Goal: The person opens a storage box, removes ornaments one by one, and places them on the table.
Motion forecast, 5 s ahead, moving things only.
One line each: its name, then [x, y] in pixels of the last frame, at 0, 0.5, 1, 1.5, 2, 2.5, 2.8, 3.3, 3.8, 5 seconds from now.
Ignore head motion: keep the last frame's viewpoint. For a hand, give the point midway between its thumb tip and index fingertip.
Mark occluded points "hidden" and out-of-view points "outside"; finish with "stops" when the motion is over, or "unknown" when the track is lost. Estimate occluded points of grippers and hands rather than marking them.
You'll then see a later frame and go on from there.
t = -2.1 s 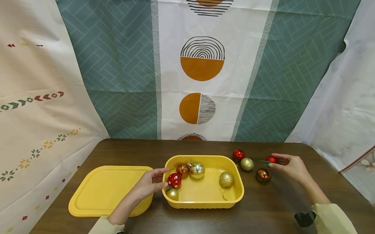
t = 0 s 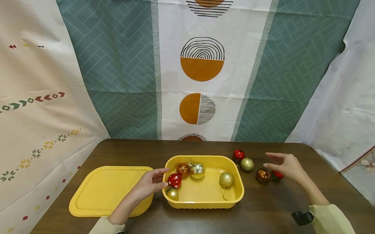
glittery gold ornament: [227, 180] [227, 180] [227, 180] [227, 180] [225, 179] [224, 178] [226, 177] [232, 170] [248, 159] [262, 158]
right hand: [264, 160] [239, 161] [222, 170] [221, 176] [223, 179] [221, 179] [223, 176] [231, 170] [248, 158] [261, 156]

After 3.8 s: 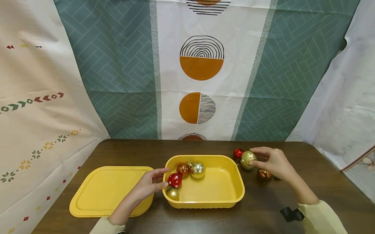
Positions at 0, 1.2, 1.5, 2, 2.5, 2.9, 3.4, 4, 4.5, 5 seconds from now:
glittery gold ornament: [248, 159] [263, 157] [261, 159] [259, 161] [259, 161] [255, 160] stops
right hand: [249, 157] [262, 155] [261, 157] [259, 159] [260, 159] [259, 155] [240, 158] [214, 167] [202, 169] [197, 171]

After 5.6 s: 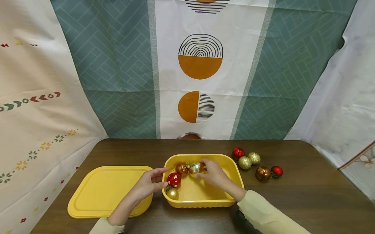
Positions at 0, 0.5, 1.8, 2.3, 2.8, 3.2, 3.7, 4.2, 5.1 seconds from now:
large shiny gold ornament: [196, 170] [204, 168] [253, 161] [273, 168] [281, 177] [279, 182] [277, 183] [276, 185] [269, 187]
right hand: [195, 169] [202, 168] [255, 160] [275, 168] [284, 177] [281, 182] [279, 183] [281, 180] [240, 178]

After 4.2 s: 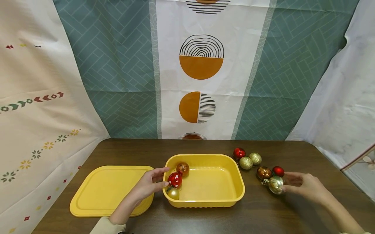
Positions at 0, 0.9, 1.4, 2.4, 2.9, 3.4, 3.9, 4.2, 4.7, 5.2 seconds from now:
small matte gold ornament: [173, 193] [173, 193] [173, 193] [173, 193] [173, 192] [179, 188] [220, 171] [254, 165] [289, 174] [292, 183]
right hand: [282, 181] [241, 178] [205, 174] [171, 193] [171, 195] [178, 190] [219, 173] [253, 166] [289, 174] [293, 182]

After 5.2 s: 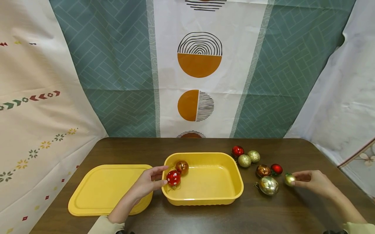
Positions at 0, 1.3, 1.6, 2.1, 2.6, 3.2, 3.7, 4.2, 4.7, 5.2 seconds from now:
red polka-dot ornament: [173, 177] [173, 177] [173, 177] [173, 177] [173, 177] [173, 177] [174, 178] [174, 180] [177, 181] [206, 168]
right hand: [291, 180] [288, 172] [272, 167] [235, 167] [198, 172] [173, 178] [171, 178] [171, 181] [175, 181] [205, 168]

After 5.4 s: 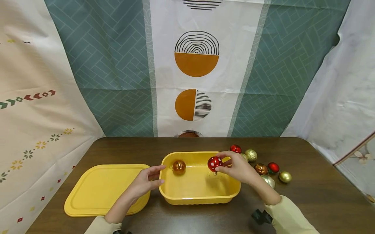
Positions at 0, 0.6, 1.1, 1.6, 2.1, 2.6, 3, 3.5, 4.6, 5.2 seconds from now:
red polka-dot ornament: [215, 164] [247, 153] [274, 149] [280, 154] [279, 158] [279, 160] stops
right hand: [214, 163] [247, 152] [275, 148] [282, 154] [281, 157] [280, 159] [282, 158] [270, 149] [195, 167] [181, 164]

